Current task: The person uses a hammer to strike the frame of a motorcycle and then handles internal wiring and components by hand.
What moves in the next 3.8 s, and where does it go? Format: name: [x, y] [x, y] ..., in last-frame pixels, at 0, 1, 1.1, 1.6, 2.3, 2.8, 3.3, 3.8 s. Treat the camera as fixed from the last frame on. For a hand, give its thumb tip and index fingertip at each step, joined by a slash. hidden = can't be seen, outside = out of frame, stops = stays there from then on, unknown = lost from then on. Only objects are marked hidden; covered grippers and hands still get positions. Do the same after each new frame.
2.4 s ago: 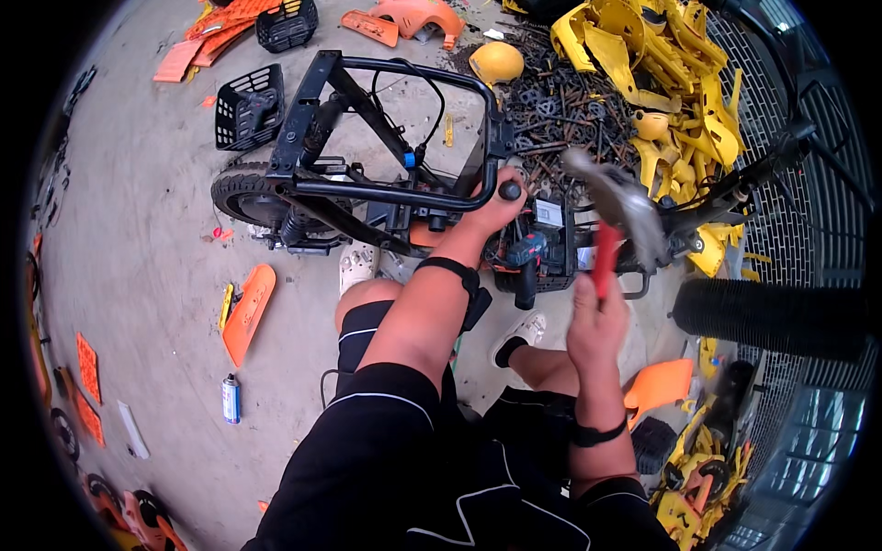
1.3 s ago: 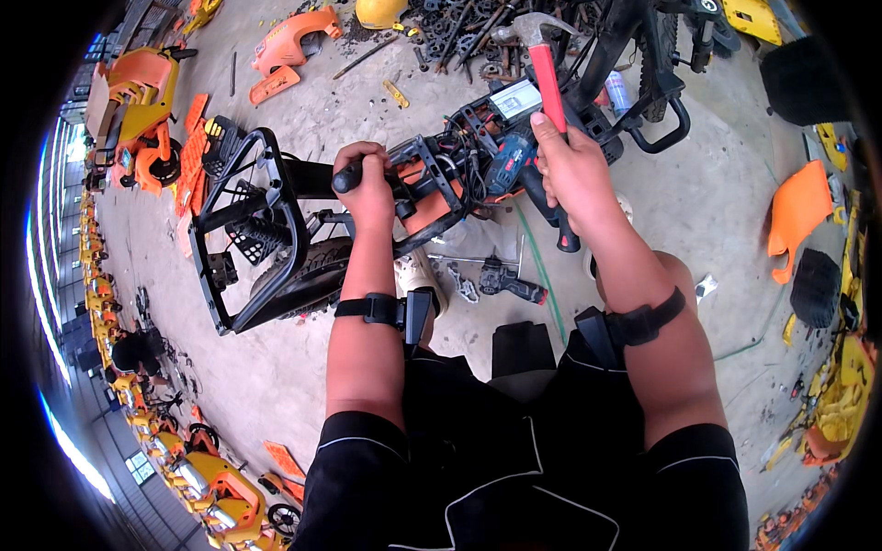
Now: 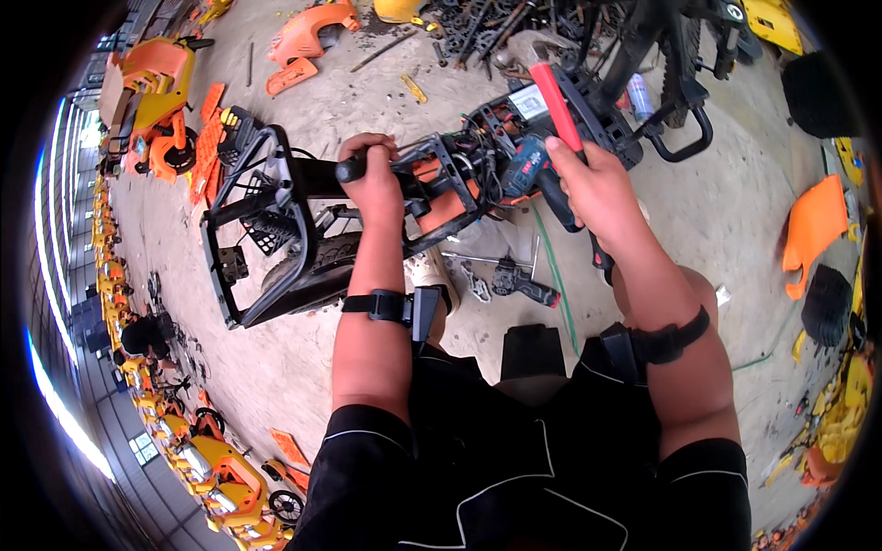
red-handled claw hammer: [557, 107] [561, 123] [561, 124] [551, 128] [469, 192] [431, 199] [451, 183] [404, 197]
black-handled screwdriver: [354, 167] [397, 166] [397, 167] [394, 167] [403, 157] [413, 145] [413, 149] [417, 141]
left hand: [390, 147]/[391, 143] [410, 143]/[409, 138] [410, 143]/[409, 138] [404, 144]/[404, 140] [419, 140]/[409, 133] [417, 130]/[412, 123] [418, 136]/[412, 128] [422, 130]/[416, 124]
right hand: [560, 149]/[567, 173] [559, 155]/[567, 182] [559, 155]/[567, 182] [554, 155]/[561, 190] [473, 233]/[507, 230] [432, 247]/[473, 236] [444, 234]/[487, 231] [397, 271]/[440, 250]

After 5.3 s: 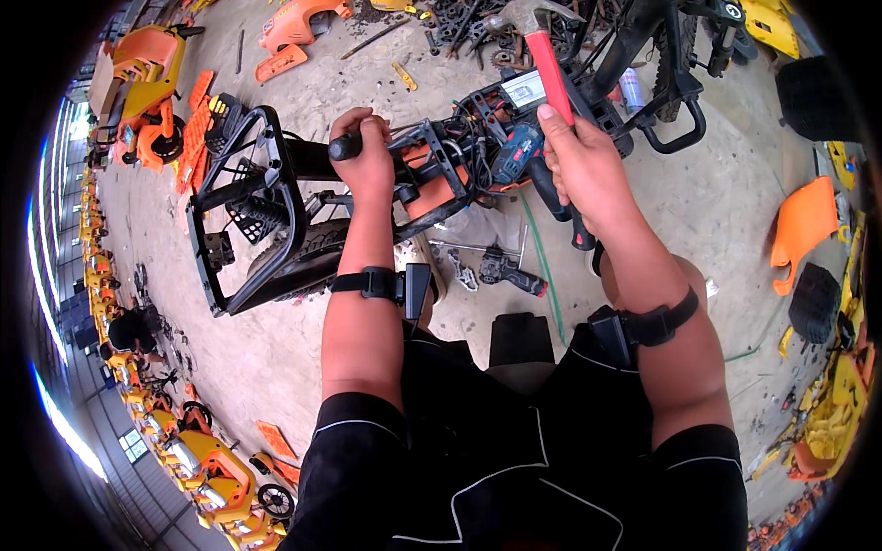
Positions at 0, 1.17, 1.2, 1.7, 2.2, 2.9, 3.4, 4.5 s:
red-handled claw hammer: [554, 83] [549, 89] [547, 88] [528, 104] [499, 158] [469, 197] [549, 155] [596, 131]
black-handled screwdriver: [347, 146] [347, 143] [348, 143] [382, 156] [386, 148] [403, 137] [388, 144] [353, 147]
left hand: [372, 120]/[368, 112] [372, 116]/[367, 109] [373, 116]/[368, 109] [401, 130]/[396, 121] [403, 131]/[404, 122] [422, 131]/[415, 118] [400, 125]/[401, 118] [380, 128]/[378, 116]
right hand: [543, 110]/[552, 147] [542, 116]/[551, 152] [542, 117]/[551, 151] [528, 136]/[535, 165] [492, 201]/[516, 194] [460, 225]/[496, 214] [524, 202]/[535, 203] [578, 163]/[574, 197]

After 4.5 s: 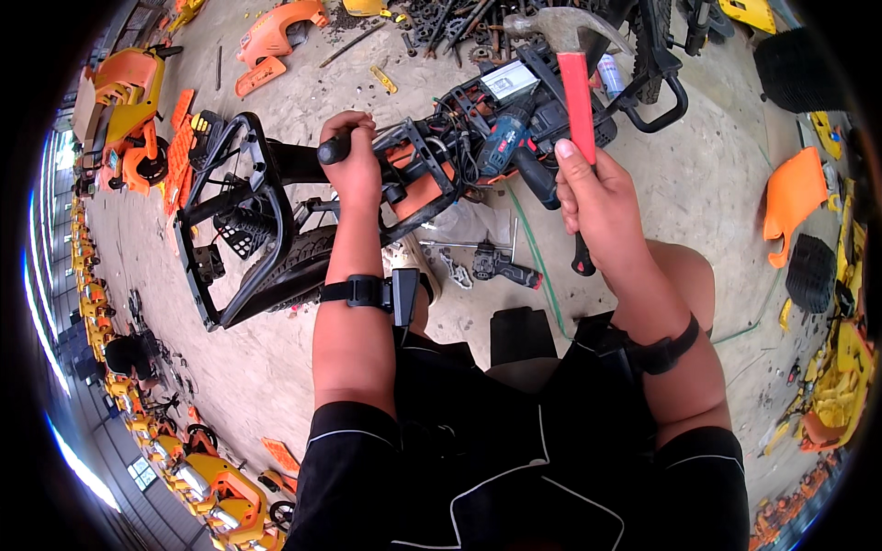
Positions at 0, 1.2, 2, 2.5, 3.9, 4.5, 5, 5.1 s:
red-handled claw hammer: [579, 110] [549, 117] [438, 188] [427, 169] [559, 79] [554, 76] [540, 85] [537, 84]
black-handled screwdriver: [336, 149] [337, 149] [365, 147] [380, 139] [330, 148] [334, 138] stops
left hand: [363, 128]/[359, 116] [364, 129]/[362, 121] [391, 129]/[385, 126] [390, 130]/[383, 126] [359, 126]/[352, 120] [365, 118]/[360, 110] [370, 122]/[367, 114] [369, 123]/[366, 114]
right hand: [564, 143]/[563, 178] [537, 151]/[541, 181] [446, 219]/[480, 212] [433, 212]/[469, 206] [554, 100]/[544, 145] [552, 100]/[546, 144] [541, 112]/[539, 155] [538, 113]/[540, 156]

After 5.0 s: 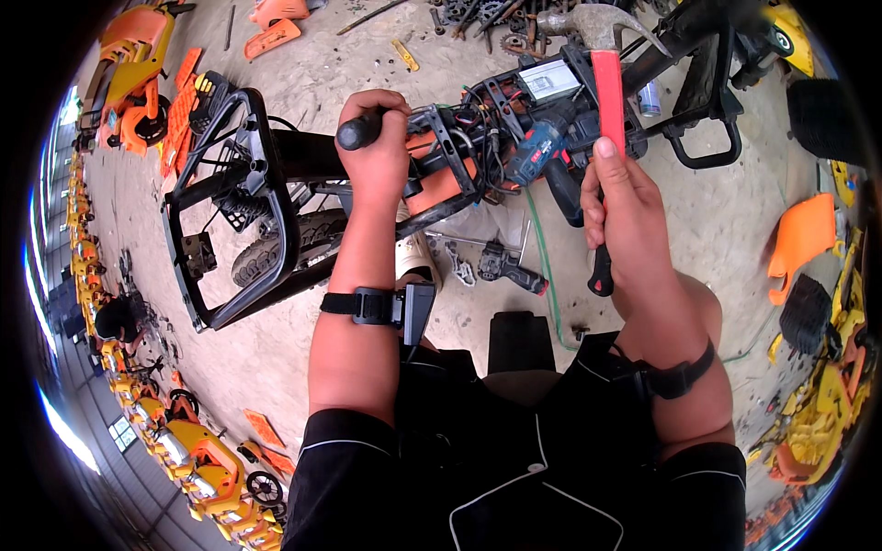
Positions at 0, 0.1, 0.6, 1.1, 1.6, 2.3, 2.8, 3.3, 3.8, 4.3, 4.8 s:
red-handled claw hammer: [609, 110] [607, 108] [598, 109] [597, 109] [589, 114] [553, 285] [466, 200] [574, 209] [610, 169] [605, 171] [592, 177]
black-handled screwdriver: [360, 131] [359, 131] [350, 135] [352, 130] [350, 132] [404, 118] [412, 110] [387, 119] [356, 125] stops
left hand: [396, 111]/[394, 102] [395, 112]/[394, 102] [389, 114]/[384, 103] [390, 111]/[386, 102] [389, 114]/[385, 105] [430, 108]/[418, 105] [421, 104]/[420, 101] [406, 107]/[405, 100] [389, 109]/[389, 98] stops
right hand: [606, 143]/[593, 188] [603, 144]/[593, 191] [594, 143]/[584, 190] [594, 143]/[584, 190] [585, 146]/[578, 192] [480, 350]/[495, 280] [462, 273]/[514, 262] [561, 250]/[557, 273] [608, 213]/[579, 252] [607, 216]/[578, 254] unknown

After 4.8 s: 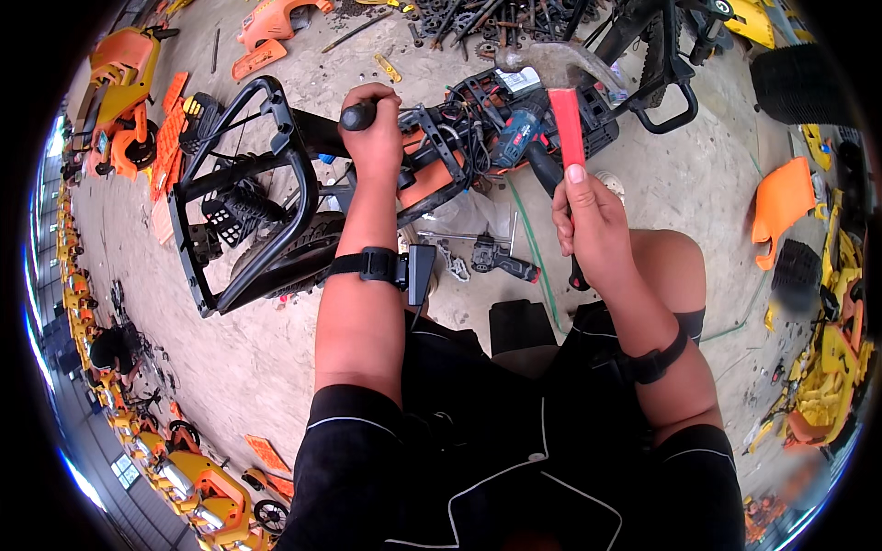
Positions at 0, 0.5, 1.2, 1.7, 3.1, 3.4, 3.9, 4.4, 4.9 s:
red-handled claw hammer: [567, 130] [556, 136] [547, 135] [542, 143] [464, 101] [452, 171] [573, 83] [563, 73] [568, 74]
black-handled screwdriver: [358, 116] [359, 116] [360, 113] [367, 120] [404, 105] [399, 108] [363, 129] [363, 130] [360, 113]
left hand: [388, 99]/[388, 92] [390, 99]/[389, 93] [389, 97]/[389, 90] [394, 102]/[395, 101] [420, 102]/[415, 100] [421, 101]/[415, 99] [390, 112]/[392, 108] [392, 108]/[390, 102] [390, 97]/[390, 92]

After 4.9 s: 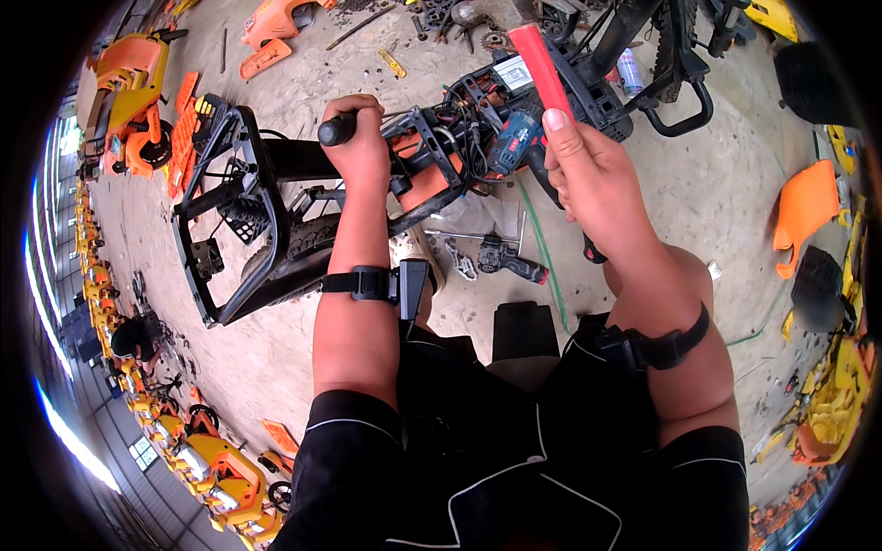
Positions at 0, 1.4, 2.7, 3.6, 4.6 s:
red-handled claw hammer: [546, 80] [457, 144] [333, 228] [562, 104] [531, 121]
right hand: [551, 113]/[557, 166] [466, 185]/[501, 195] [369, 274]/[425, 254] [569, 144]/[574, 174] [544, 162]/[562, 186]

